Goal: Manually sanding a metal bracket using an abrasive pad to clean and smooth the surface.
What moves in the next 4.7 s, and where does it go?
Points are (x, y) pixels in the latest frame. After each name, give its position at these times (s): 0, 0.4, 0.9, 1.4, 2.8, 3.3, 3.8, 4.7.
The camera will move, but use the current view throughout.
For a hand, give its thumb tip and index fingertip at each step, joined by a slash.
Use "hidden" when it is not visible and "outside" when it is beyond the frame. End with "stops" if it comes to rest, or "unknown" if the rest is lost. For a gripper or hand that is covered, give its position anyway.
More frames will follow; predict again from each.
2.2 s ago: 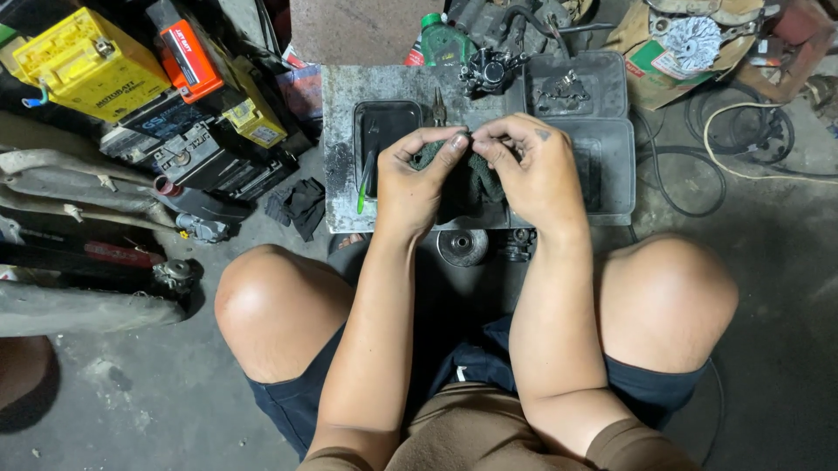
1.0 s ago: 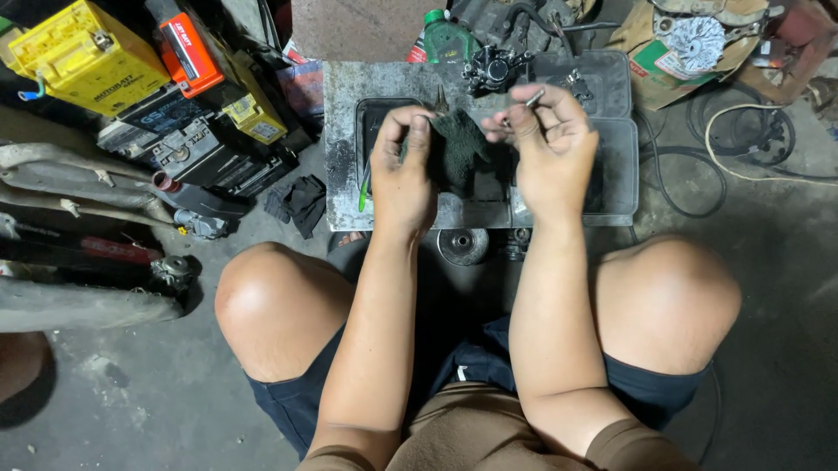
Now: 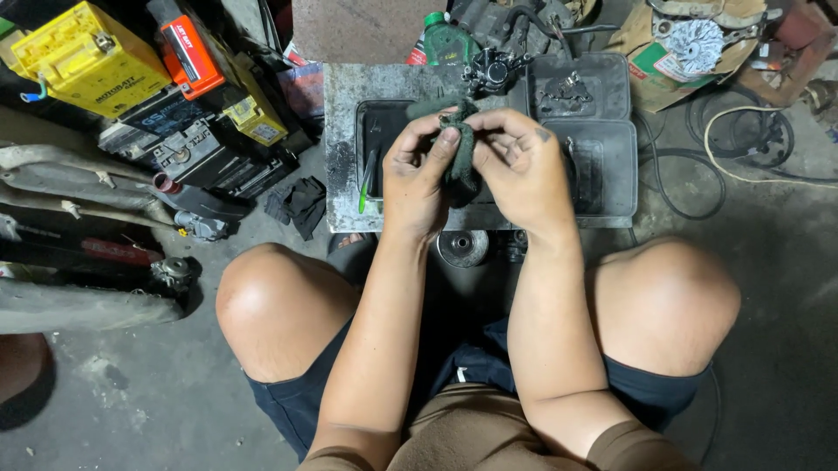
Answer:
dark green abrasive pad: (454, 147) (453, 148) (445, 144) (438, 143) (463, 157) (465, 172) (481, 186) (494, 185)
left hand: (453, 131)/(449, 120) (450, 130)/(450, 123) (441, 134)/(439, 130) (430, 127)/(430, 125) (459, 140)/(466, 143) (480, 158)/(479, 166) (499, 178)/(499, 178) (505, 166)/(506, 162)
right hand: (475, 149)/(469, 132) (467, 146)/(461, 134) (469, 143)/(459, 144) (458, 137)/(460, 135) (453, 154)/(497, 121) (459, 160)/(466, 122) (494, 138)/(490, 152) (513, 125)/(503, 144)

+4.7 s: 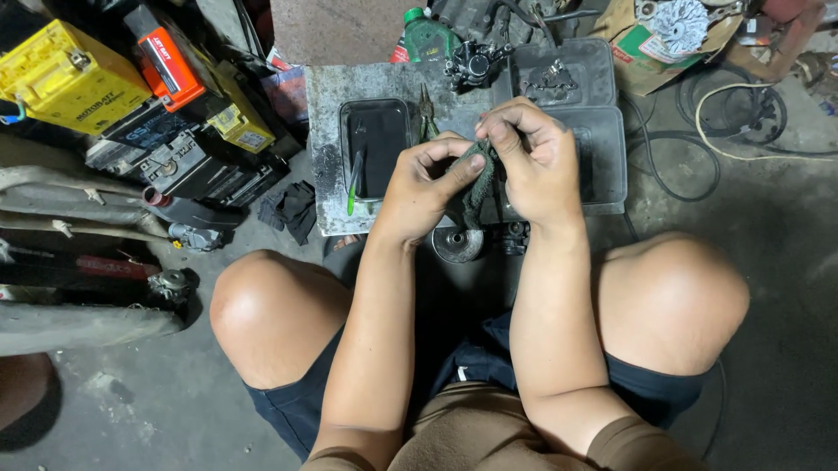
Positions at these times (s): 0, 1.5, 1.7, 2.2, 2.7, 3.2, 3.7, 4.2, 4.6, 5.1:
dark green abrasive pad: (475, 181) (480, 154) (473, 159) (471, 137) (474, 146) (468, 136) (469, 145) (470, 140) (463, 138) (456, 133)
small metal pin: hidden hidden (507, 120) (495, 128) (475, 119) (462, 121) (459, 120) (457, 120) (455, 119) (473, 105)
left hand: (484, 161)/(485, 157) (465, 127)/(457, 127) (458, 125)/(457, 126) (463, 125)/(460, 124) (474, 133)/(463, 119) (467, 129)/(457, 120) (467, 130)/(455, 114) (462, 135)/(457, 124) (460, 131)/(455, 128) (442, 130)/(442, 120)
right hand: (488, 119)/(481, 139) (470, 163)/(486, 130) (496, 136)/(491, 119) (492, 131)/(492, 121) (490, 131)/(480, 116) (488, 133)/(470, 115) (487, 132)/(479, 120) (484, 134)/(470, 109) (479, 136)/(455, 113) (485, 115)/(469, 97)

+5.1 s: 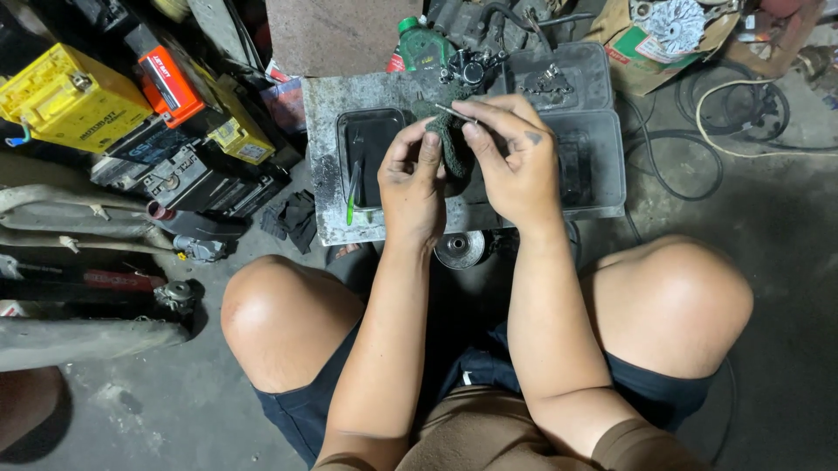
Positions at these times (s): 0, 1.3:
small metal pin: (457, 114) (446, 139)
right hand: (469, 123)/(453, 106) (451, 152)/(448, 138)

